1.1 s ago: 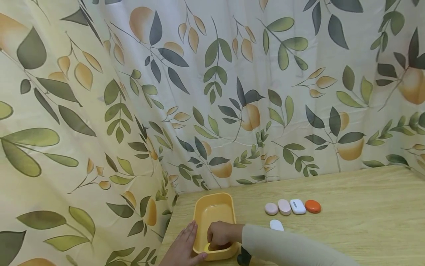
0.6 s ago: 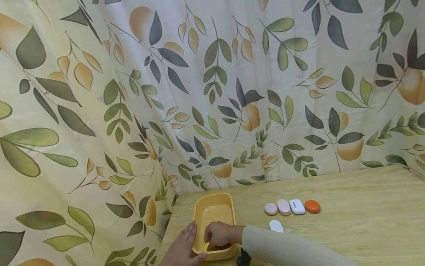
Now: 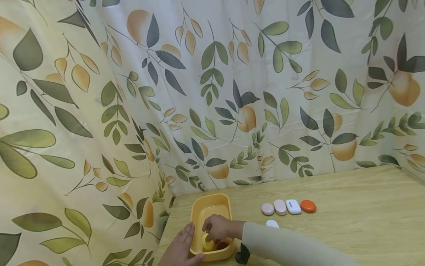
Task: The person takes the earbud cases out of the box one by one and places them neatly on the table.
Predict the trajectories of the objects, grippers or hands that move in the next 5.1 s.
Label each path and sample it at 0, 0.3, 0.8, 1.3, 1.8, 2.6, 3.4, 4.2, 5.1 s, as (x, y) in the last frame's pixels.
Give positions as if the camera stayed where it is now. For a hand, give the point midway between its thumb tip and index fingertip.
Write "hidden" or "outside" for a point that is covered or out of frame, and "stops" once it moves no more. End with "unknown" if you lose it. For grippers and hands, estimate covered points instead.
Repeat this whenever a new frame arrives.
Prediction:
yellow round earbud case: (208, 242) (210, 238) (215, 233) (222, 231) (233, 228) (247, 222) (258, 224) (269, 224) (280, 227)
right hand: (213, 237) (215, 233) (220, 230) (227, 227) (238, 224) (253, 218) (263, 219) (275, 219) (285, 223)

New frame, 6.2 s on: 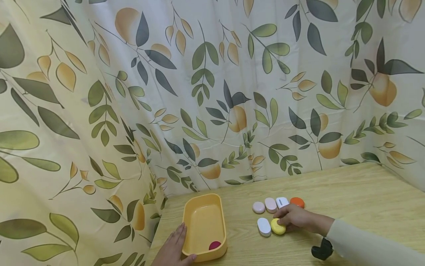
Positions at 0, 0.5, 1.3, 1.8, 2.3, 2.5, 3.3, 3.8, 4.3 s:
right hand: (283, 221) (284, 222) (285, 223) (285, 222) (279, 211) (272, 209) (249, 209) (235, 207) (224, 214)

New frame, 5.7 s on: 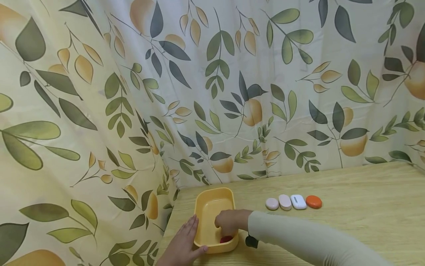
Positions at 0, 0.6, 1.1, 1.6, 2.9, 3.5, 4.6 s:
magenta round earbud case: (226, 239) (226, 239) (226, 239) (223, 239) (225, 228) (235, 222) (258, 218)
right hand: (228, 233) (227, 239) (225, 240) (226, 241) (230, 224) (239, 219) (262, 215)

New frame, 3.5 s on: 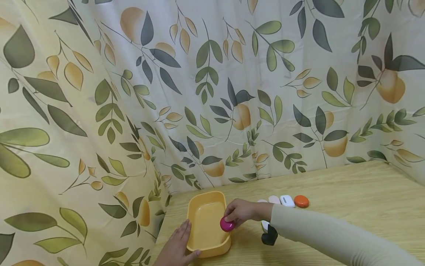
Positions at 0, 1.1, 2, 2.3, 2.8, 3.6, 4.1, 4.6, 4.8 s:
magenta round earbud case: (227, 224) (249, 219) (263, 215) (267, 215) (277, 213) (291, 216) (295, 219) (296, 221) (298, 222)
right hand: (231, 220) (253, 215) (267, 212) (272, 211) (281, 209) (293, 212) (298, 214) (301, 216) (302, 216)

